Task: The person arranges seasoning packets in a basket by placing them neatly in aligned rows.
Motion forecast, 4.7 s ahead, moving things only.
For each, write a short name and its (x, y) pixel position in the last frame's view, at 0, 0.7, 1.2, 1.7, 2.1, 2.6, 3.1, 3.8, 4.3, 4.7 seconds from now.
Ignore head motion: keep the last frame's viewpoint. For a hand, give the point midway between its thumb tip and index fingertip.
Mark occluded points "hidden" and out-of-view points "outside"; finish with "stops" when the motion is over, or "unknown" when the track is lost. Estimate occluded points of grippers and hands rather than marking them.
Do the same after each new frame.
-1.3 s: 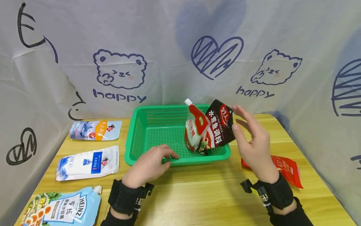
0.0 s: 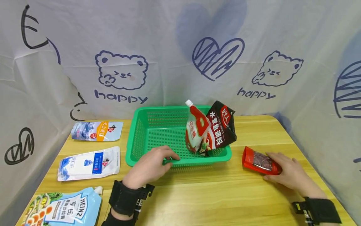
red dried chili packet: (270, 164) (268, 157) (270, 145) (264, 134) (242, 130) (222, 129) (203, 130) (191, 132) (187, 136) (184, 140)
left hand: (175, 160) (175, 160) (175, 160) (175, 160) (174, 160) (174, 160) (176, 158) (174, 136) (170, 132) (170, 134)
right hand: (259, 163) (261, 157) (262, 145) (256, 134) (239, 132) (220, 129) (204, 130) (193, 134) (189, 137) (185, 140)

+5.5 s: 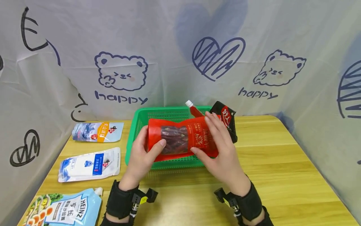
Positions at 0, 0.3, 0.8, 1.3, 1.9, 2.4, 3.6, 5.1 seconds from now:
red dried chili packet: (183, 138) (183, 136) (183, 134) (183, 135) (187, 137) (190, 143) (194, 133) (187, 148)
left hand: (162, 132) (158, 131) (157, 131) (157, 131) (159, 132) (168, 142) (170, 138) (176, 142)
right hand: (197, 133) (210, 123) (212, 123) (209, 126) (211, 126) (210, 129) (208, 130) (193, 141)

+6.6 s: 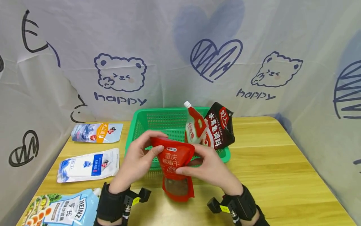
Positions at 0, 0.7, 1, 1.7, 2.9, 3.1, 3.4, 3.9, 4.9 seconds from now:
red dried chili packet: (175, 168) (159, 131) (163, 121) (176, 125) (181, 130) (181, 130) (181, 132) (181, 132) (178, 133)
left hand: (165, 140) (142, 105) (152, 98) (170, 111) (180, 115) (179, 115) (177, 115) (180, 114) (121, 99)

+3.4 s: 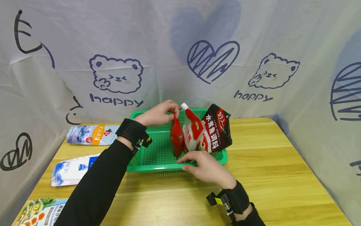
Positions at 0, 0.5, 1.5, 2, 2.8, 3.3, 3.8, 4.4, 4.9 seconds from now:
light blue salt packet with orange band: (93, 134) (93, 134) (93, 134) (93, 134) (94, 135) (95, 136) (97, 132) (94, 118) (113, 111)
left hand: (174, 117) (177, 115) (117, 101) (81, 110) (84, 131) (84, 131) (83, 125) (79, 118) (96, 116)

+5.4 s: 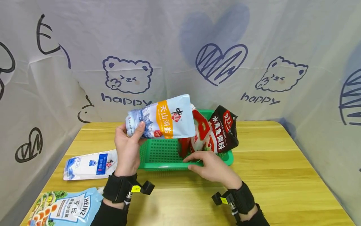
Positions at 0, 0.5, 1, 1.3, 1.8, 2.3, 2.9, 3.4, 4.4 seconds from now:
light blue salt packet with orange band: (161, 119) (181, 126) (192, 133) (197, 136) (203, 134) (205, 133) (202, 136) (203, 134) (195, 122)
left hand: (138, 121) (156, 126) (166, 131) (171, 133) (174, 133) (168, 128) (176, 138) stops
right hand: (184, 161) (189, 140) (196, 136) (198, 136) (205, 134) (207, 133) (203, 136) (202, 136) (193, 137)

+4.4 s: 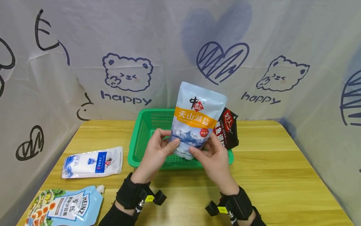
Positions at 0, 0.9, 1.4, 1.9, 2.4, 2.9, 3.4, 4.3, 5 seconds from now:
light blue salt packet with orange band: (195, 121) (165, 151) (163, 161) (163, 152) (159, 133) (159, 135) (166, 138) (171, 135) (171, 135)
left hand: (175, 137) (150, 128) (155, 145) (156, 134) (157, 115) (160, 120) (165, 123) (170, 124) (147, 113)
right hand: (193, 136) (176, 158) (173, 164) (174, 157) (176, 161) stops

